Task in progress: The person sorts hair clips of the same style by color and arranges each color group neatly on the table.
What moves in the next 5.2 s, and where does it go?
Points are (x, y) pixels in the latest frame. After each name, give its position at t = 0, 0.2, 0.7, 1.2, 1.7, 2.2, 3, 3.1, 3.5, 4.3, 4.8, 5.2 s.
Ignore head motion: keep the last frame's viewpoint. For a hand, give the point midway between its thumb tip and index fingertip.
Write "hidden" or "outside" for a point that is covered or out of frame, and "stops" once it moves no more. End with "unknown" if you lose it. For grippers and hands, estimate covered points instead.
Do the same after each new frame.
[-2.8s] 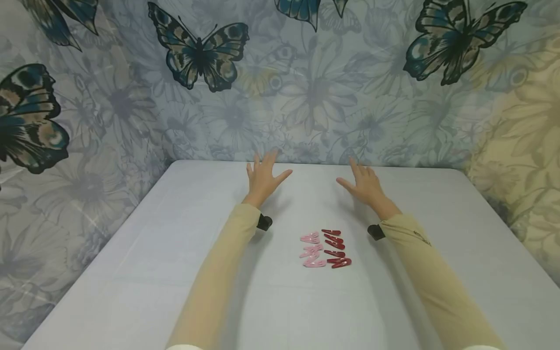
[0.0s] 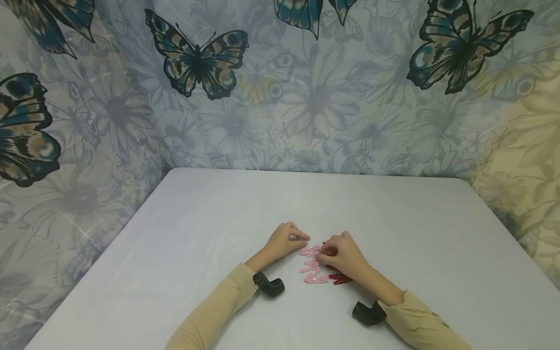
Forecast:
pink hair clip: (309, 252) (309, 252) (310, 249) (310, 243) (263, 216) (241, 211) (230, 203) stops
pink hair clip: (313, 262) (313, 262) (309, 257) (311, 258) (311, 258) (311, 257) (312, 258) (312, 258) (313, 258) (312, 258) (318, 237) (322, 237)
left hand: (317, 242) (318, 244) (321, 247) (318, 244) (272, 214) (245, 208) (236, 202) stops
right hand: (327, 258) (324, 258) (322, 256) (324, 256) (324, 256) (325, 256) (325, 256) (324, 256) (325, 257) (324, 258) (332, 238) (334, 233)

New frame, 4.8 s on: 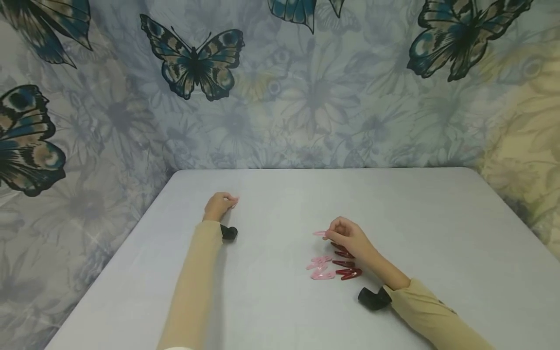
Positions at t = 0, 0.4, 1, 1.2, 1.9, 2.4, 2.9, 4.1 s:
pink hair clip: (321, 233) (325, 233) (325, 226) (323, 214) (290, 202) (279, 199) (266, 198) (250, 203)
right hand: (335, 234) (337, 229) (332, 222) (330, 212) (297, 199) (286, 196) (273, 195) (258, 198)

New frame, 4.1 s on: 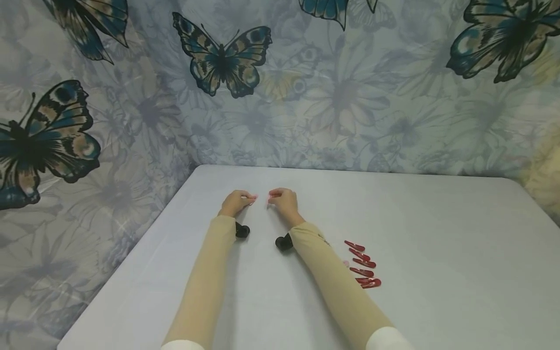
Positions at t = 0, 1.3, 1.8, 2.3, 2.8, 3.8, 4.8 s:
right hand: (277, 198) (270, 198) (269, 198) (269, 197) (285, 183) (326, 201) (348, 257)

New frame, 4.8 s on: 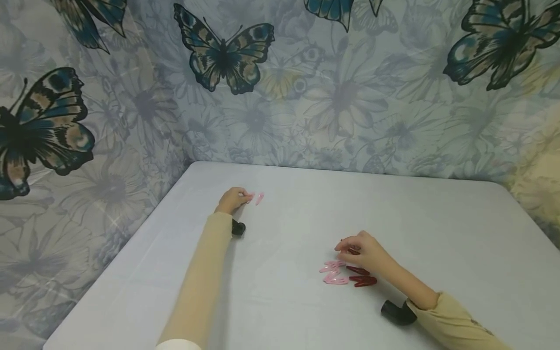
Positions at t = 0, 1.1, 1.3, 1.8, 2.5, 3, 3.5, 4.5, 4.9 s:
pink hair clip: (333, 263) (334, 266) (334, 266) (334, 263) (337, 260) (338, 255) (337, 256) (332, 258) (320, 244)
right hand: (346, 256) (343, 268) (343, 268) (347, 265) (344, 259) (345, 253) (343, 253) (339, 256) (326, 244)

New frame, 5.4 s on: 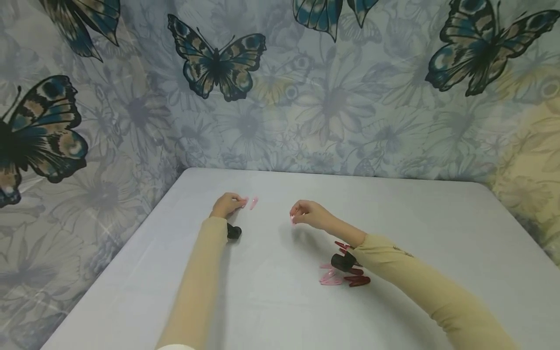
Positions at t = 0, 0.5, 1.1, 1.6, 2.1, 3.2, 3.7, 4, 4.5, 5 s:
pink hair clip: (293, 218) (282, 202) (271, 210) (267, 199) (269, 191) (264, 202) stops
right hand: (300, 220) (288, 201) (276, 209) (274, 198) (277, 190) (273, 201) stops

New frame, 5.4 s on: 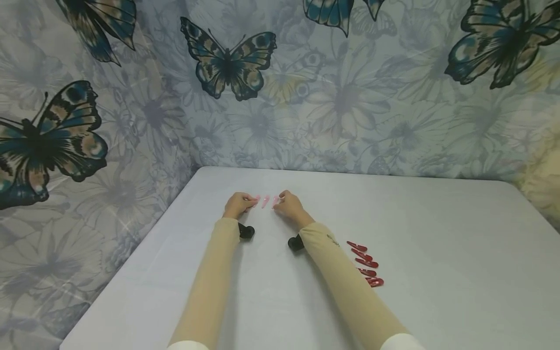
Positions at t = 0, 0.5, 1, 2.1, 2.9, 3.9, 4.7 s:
right hand: (284, 201) (291, 186) (320, 207) (353, 241) (355, 251) (360, 252) (358, 267)

